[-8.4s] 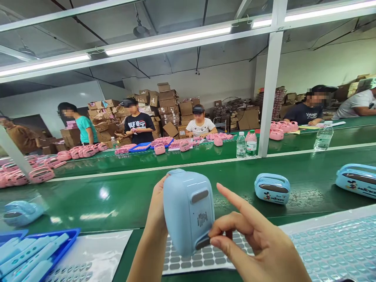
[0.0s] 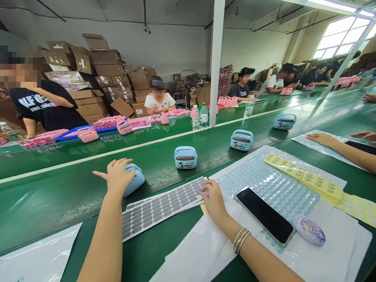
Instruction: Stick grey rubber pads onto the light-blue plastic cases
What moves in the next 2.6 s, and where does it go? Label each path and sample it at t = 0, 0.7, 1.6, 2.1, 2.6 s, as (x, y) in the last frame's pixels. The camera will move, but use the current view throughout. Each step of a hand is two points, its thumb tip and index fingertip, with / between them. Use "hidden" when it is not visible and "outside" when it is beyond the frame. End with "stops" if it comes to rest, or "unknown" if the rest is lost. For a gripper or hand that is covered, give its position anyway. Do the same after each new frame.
light-blue plastic case: (133, 179) (102, 194) stops
left hand: (131, 167)/(134, 162) (90, 152)/(92, 144) (49, 163)/(51, 151) (177, 167)/(188, 198) (161, 165)/(163, 180)
right hand: (198, 189)/(201, 191) outside unknown

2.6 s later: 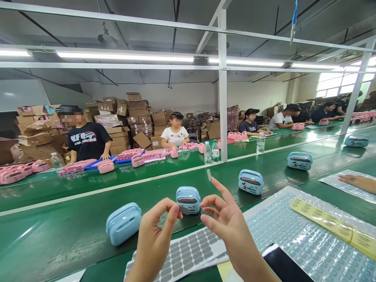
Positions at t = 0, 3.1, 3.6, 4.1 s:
light-blue plastic case: (188, 201) (216, 237) (216, 240) (190, 212)
grey rubber pad: (183, 210) (221, 222) (219, 221) (192, 192)
grey rubber pad: (209, 175) (234, 164) (231, 165) (221, 244)
right hand: (199, 213)/(210, 180) (220, 221)/(230, 170) (227, 222)/(233, 169) (223, 223)/(228, 238)

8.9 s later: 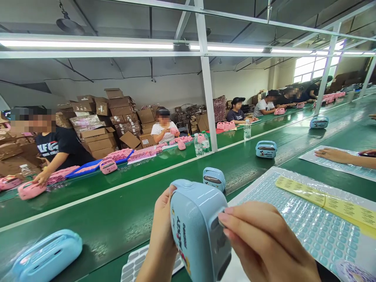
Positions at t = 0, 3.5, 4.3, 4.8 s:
light-blue plastic case: (200, 231) (199, 230) (206, 229) (208, 229)
grey rubber pad: (217, 222) (216, 233) (215, 225) (207, 216)
grey rubber pad: (224, 267) hidden hidden (214, 268)
left hand: (192, 187)/(183, 197) (181, 186)/(172, 199) unknown
right hand: (231, 224)/(216, 220) (215, 225)/(203, 187) (194, 245)/(205, 192) (219, 201)/(205, 182)

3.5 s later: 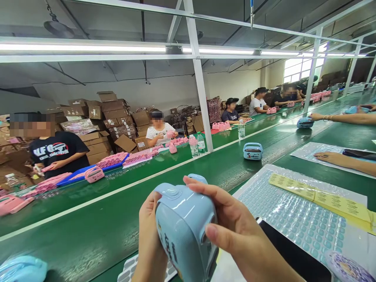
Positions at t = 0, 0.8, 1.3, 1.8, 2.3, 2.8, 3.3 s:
light-blue plastic case: (187, 233) (193, 232) (197, 232) (190, 217) (147, 212) (137, 215) (137, 215)
grey rubber pad: (207, 234) (205, 227) (199, 218) hidden hidden hidden hidden
right hand: (202, 227)/(192, 190) (185, 249)/(195, 194) (210, 202)/(196, 184) (211, 190)/(201, 175) (233, 188)/(213, 182) (215, 217)/(218, 219) (215, 213)/(217, 215)

